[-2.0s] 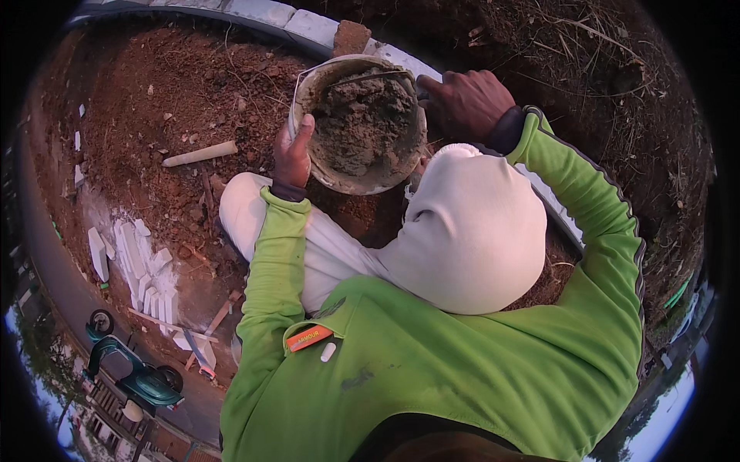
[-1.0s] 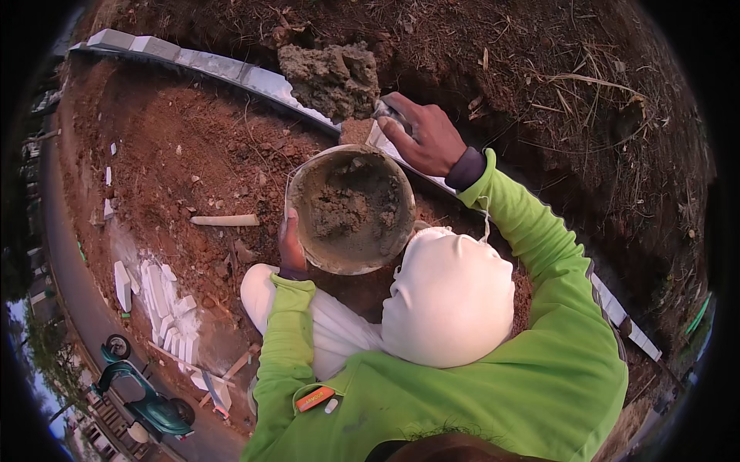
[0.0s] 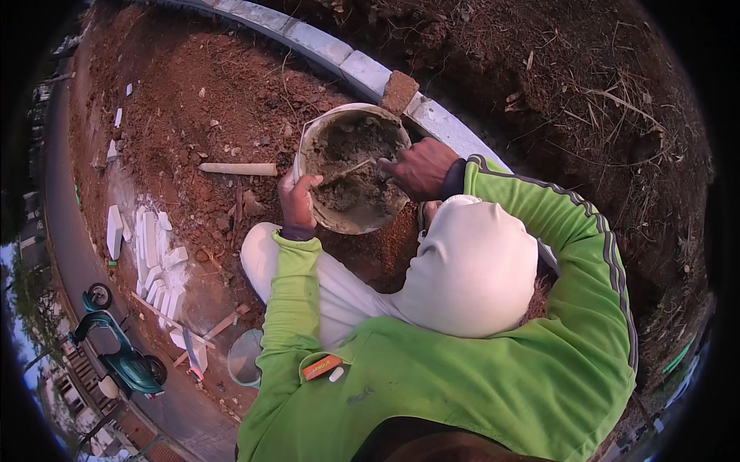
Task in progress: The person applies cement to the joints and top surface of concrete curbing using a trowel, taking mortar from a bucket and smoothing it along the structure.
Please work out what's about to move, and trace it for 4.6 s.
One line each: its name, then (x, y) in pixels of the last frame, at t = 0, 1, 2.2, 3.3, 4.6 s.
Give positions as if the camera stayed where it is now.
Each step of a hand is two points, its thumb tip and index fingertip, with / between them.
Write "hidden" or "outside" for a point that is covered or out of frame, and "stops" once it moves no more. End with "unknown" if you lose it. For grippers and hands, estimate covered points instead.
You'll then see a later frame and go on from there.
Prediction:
white mortar bucket: (354, 169) (343, 168) (364, 161) (341, 169) (339, 158)
metal trowel: (364, 165) (371, 60) (392, 194) (341, 63) (366, 177)
left hand: (311, 176)/(316, 163) (273, 175)/(289, 161) (310, 144)/(315, 136) (281, 179)/(291, 166) (272, 169)/(283, 159)
right hand: (403, 173)/(398, 163) (392, 81)/(393, 75) (401, 200)/(402, 194) (373, 97)/(368, 77) (376, 177)/(383, 189)

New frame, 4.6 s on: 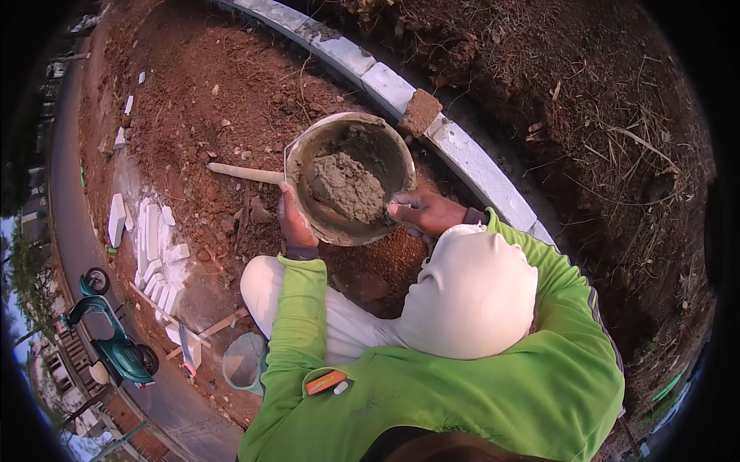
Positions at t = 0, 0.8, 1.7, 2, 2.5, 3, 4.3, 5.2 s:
white mortar bucket: (350, 179) (337, 181) (336, 187) (334, 187) (333, 191) (332, 200) (330, 197) (330, 191)
metal trowel: (379, 206) (370, 58) (314, 55) (314, 55) (302, 47) (303, 45) (324, 46) (340, 42)
left hand: (282, 187)/(293, 175) (291, 197)/(292, 190) (288, 203)/(290, 203) (288, 204)/(291, 202) (286, 205)/(291, 204) (284, 217)/(292, 216) (285, 213)/(291, 212) (286, 204)/(291, 204)
right hand: (390, 207)/(395, 218) (376, 68)/(382, 75) (312, 58)/(326, 72) (316, 55)/(326, 72) (307, 45)/(318, 60) (306, 42)/(311, 57) (322, 49)/(327, 63) (342, 44)/(337, 53)

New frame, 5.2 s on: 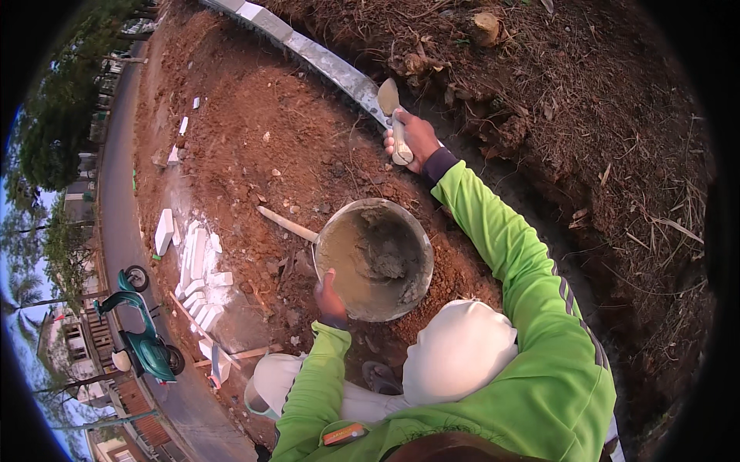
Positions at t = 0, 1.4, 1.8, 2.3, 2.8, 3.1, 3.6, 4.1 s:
white mortar bucket: (373, 260) (375, 272) (243, 369) (198, 410) (131, 187) (169, 88) (230, 72) (224, 62)
metal trowel: (391, 109) (413, 157) (543, 309) (544, 420) (337, 112) (308, 74) (294, 56) (314, 74)
left hand: (329, 269)/(335, 266) (352, 310)/(347, 288) (240, 416)/(242, 392) (196, 434)/(205, 425) (105, 214)/(124, 212) (137, 109)/(153, 110) (200, 79)/(212, 83) (206, 71)/(215, 76)
right hand: (393, 112)/(389, 120) (427, 198)/(438, 202) (535, 349)/(542, 355) (533, 446)/(535, 441) (342, 122)/(363, 135) (295, 81)/(311, 92) (284, 65)/(294, 73) (295, 81)/(301, 90)

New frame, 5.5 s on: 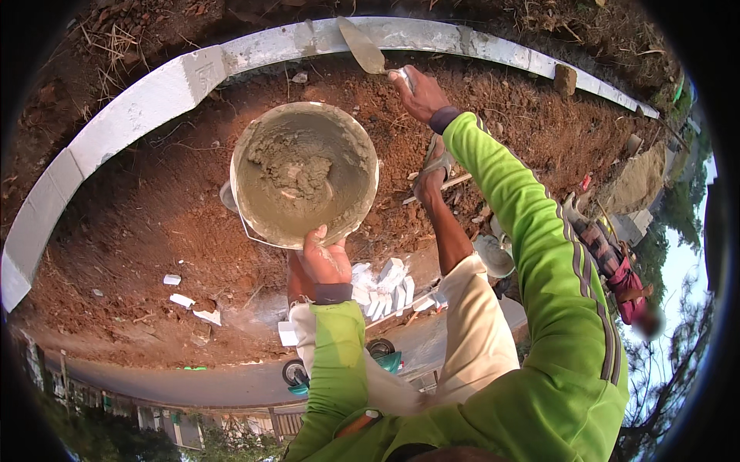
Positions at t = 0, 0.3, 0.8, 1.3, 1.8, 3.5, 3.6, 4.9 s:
white mortar bucket: (304, 174) (306, 175) (309, 175) (311, 176) (310, 176) (333, 169) (337, 168) (346, 147)
metal trowel: (370, 57) (396, 58) (370, 60) (424, 50) (462, 59) (381, 135) (386, 137) (406, 113)
left hand: (323, 230)/(306, 211) (326, 228)/(306, 211) (329, 227)/(311, 212) (332, 227)/(314, 211) (333, 226)/(315, 209) (338, 220)/(312, 193) (338, 219)/(312, 193) (345, 209)/(313, 191)
right hand: (398, 77)/(409, 81) (413, 74)/(422, 83) (400, 75)/(412, 80) (443, 71)/(451, 77) (466, 85)/(474, 90) (397, 152)/(400, 146) (400, 155)/(402, 148) (446, 140)/(441, 113)

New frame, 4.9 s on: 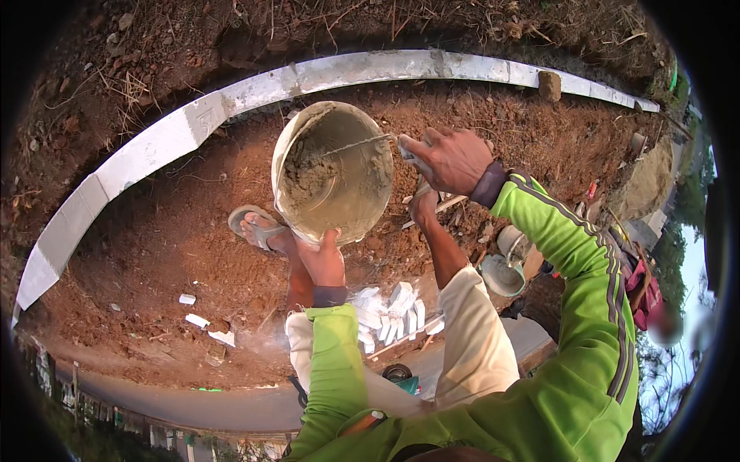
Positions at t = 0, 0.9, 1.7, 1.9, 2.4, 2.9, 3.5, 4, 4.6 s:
white mortar bucket: (333, 173) (697, 301) hidden hidden hidden hidden hidden hidden (603, 411)
metal trowel: (382, 139) hidden hidden hidden hidden hidden hidden hidden (621, 414)
left hand: (333, 230)/(306, 215) (564, 434)/(557, 424) unknown

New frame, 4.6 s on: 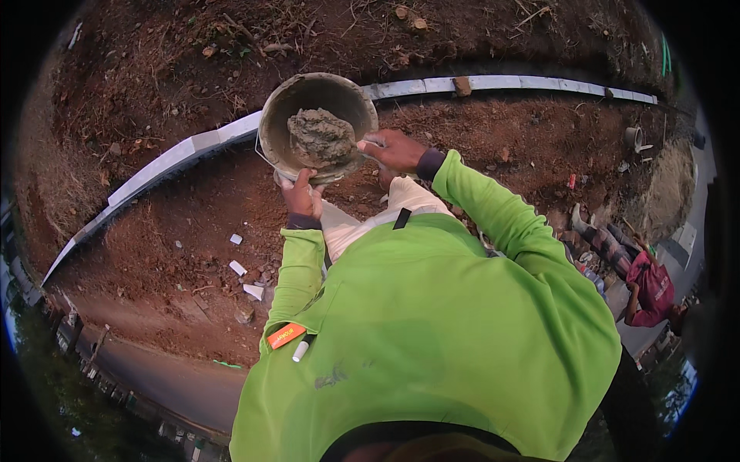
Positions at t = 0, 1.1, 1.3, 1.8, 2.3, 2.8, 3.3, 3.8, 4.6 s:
white mortar bucket: (318, 129) (327, 165) (319, 136) (287, 113) (290, 90) (300, 88) (316, 74) (323, 90) (319, 84)
metal trowel: (347, 143) (358, 142) (336, 106) (324, 108) (313, 58) (324, 75) (311, 121) (351, 93) (377, 74)
left hand: (309, 171)/(294, 158) (325, 201)/(309, 190) (318, 184)/(299, 169) (283, 172)/(263, 154) (269, 163)/(248, 139) (268, 154)/(250, 126) (280, 148)/(260, 117) (289, 146)/(274, 115) (293, 149)/(255, 99)
right hand: (359, 145)/(361, 141) (386, 151)/(379, 136) (362, 133)/(360, 118) (356, 111)/(353, 100) (357, 90)/(353, 75) (371, 99)/(364, 83) (371, 140)/(347, 108) (404, 112)/(381, 85) (379, 85)/(391, 87)

